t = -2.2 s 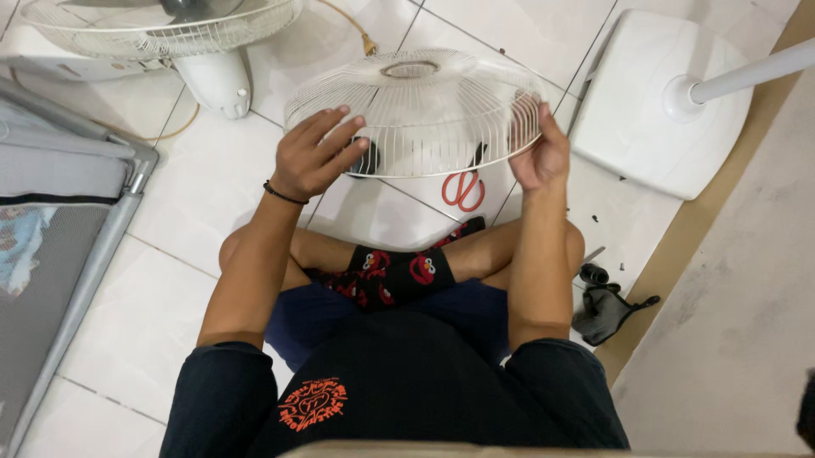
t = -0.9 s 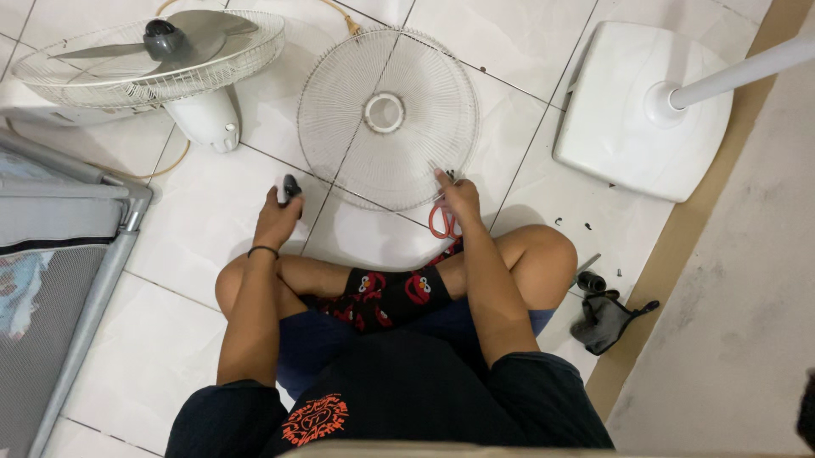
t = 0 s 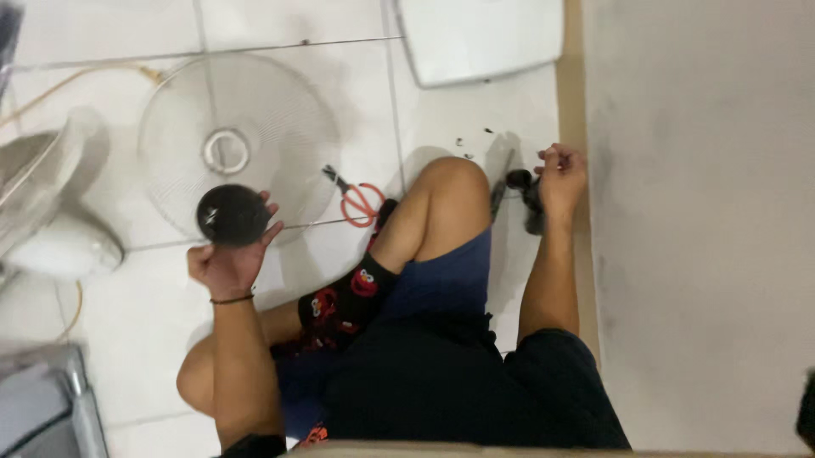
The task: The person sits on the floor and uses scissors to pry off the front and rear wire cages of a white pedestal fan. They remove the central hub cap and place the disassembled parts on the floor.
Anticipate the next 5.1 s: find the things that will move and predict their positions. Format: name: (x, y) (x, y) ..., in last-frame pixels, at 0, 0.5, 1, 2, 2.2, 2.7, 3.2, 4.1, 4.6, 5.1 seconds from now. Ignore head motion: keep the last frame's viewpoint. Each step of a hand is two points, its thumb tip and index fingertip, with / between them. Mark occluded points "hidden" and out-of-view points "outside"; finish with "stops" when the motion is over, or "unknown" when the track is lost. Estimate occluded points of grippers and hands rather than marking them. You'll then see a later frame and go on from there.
round black hub cap: (232, 215) (253, 212) (249, 220) (198, 247) (205, 244) (236, 244) (261, 254) (235, 251) (238, 244) (224, 248)
grey and yellow cloth: (535, 211) (551, 194) (439, 125) (274, 233) (274, 187) (225, 215) (228, 229) (231, 218) (197, 224) (250, 230)
left hand: (208, 247)/(240, 191) (213, 222)/(260, 190) (212, 232)/(242, 186) (165, 261)/(181, 214) (168, 260)/(194, 212) (216, 236)/(235, 224) (245, 244)/(245, 245) (216, 239)/(221, 234) (219, 233)/(221, 242) (199, 245)/(206, 238)
right hand: (548, 148)/(549, 146) (555, 207)/(570, 201) (443, 148)/(460, 122) (282, 194)/(271, 194) (285, 168)/(282, 184) (237, 216)/(232, 203) (255, 231)/(247, 222) (250, 224)/(247, 214) (232, 217)/(217, 207) (254, 214)/(250, 212)

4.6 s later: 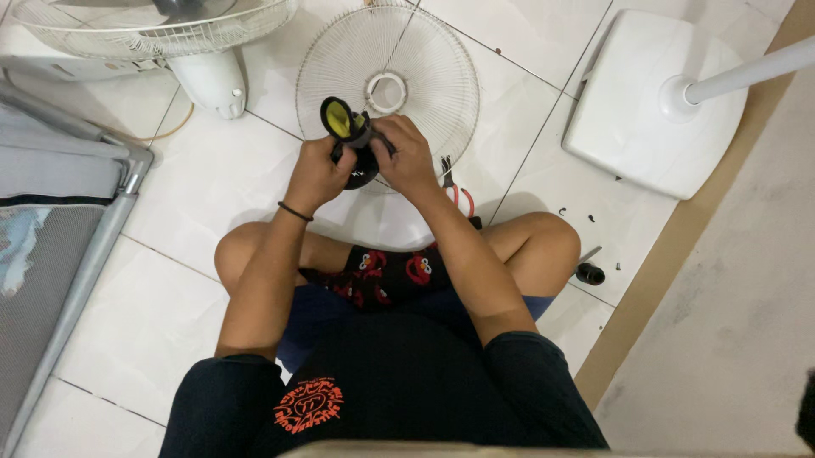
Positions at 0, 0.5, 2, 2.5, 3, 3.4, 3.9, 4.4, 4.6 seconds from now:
round black hub cap: (357, 165) (345, 161) (341, 151) (334, 145) (336, 146) (353, 162) (357, 157) (353, 157) (364, 174)
grey and yellow cloth: (353, 129) (372, 161) (375, 152) (366, 141) (371, 153) (385, 148) (374, 139) (383, 153) (371, 137)
left hand: (351, 146)/(344, 154) (332, 145)/(337, 142) (320, 144)/(332, 142) (318, 127)/(322, 127) (311, 144)/(325, 138) (351, 155)/(348, 140) (348, 146)/(351, 147) (350, 149)/(348, 151) (360, 159)/(356, 163)
right hand: (375, 142)/(373, 126) (382, 150)/(378, 146) (376, 146)/(370, 145) (364, 131)/(363, 137) (365, 156)/(361, 164) (383, 155)/(397, 157) (382, 138)/(375, 136) (377, 148)/(374, 151) (376, 146)/(384, 147)

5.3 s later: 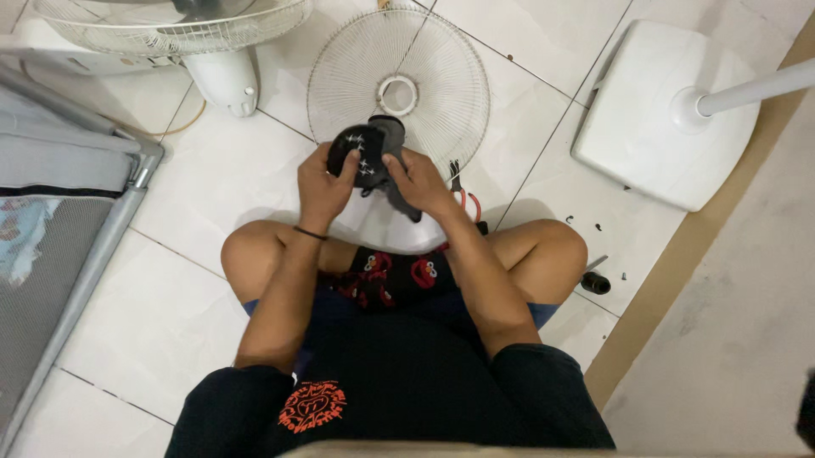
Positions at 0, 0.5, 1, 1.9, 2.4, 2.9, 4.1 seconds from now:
round black hub cap: (359, 156) (364, 159) (362, 162) (350, 148) (362, 187) (367, 180) (337, 160)
grey and yellow cloth: (393, 163) (383, 171) (392, 152) (385, 147) (383, 168) (371, 142) (343, 167)
left hand: (356, 148)/(350, 146) (358, 146)/(354, 142) (356, 149)/(351, 145) (339, 136)/(338, 133) (363, 174)/(359, 167) (365, 161)/(362, 156) (309, 142)/(335, 121)
right hand: (384, 159)/(389, 164) (397, 158)/(383, 155) (394, 157)/(390, 163) (385, 159)/(377, 155) (387, 176)/(401, 184) (381, 153)/(384, 158) (350, 196)/(342, 183)

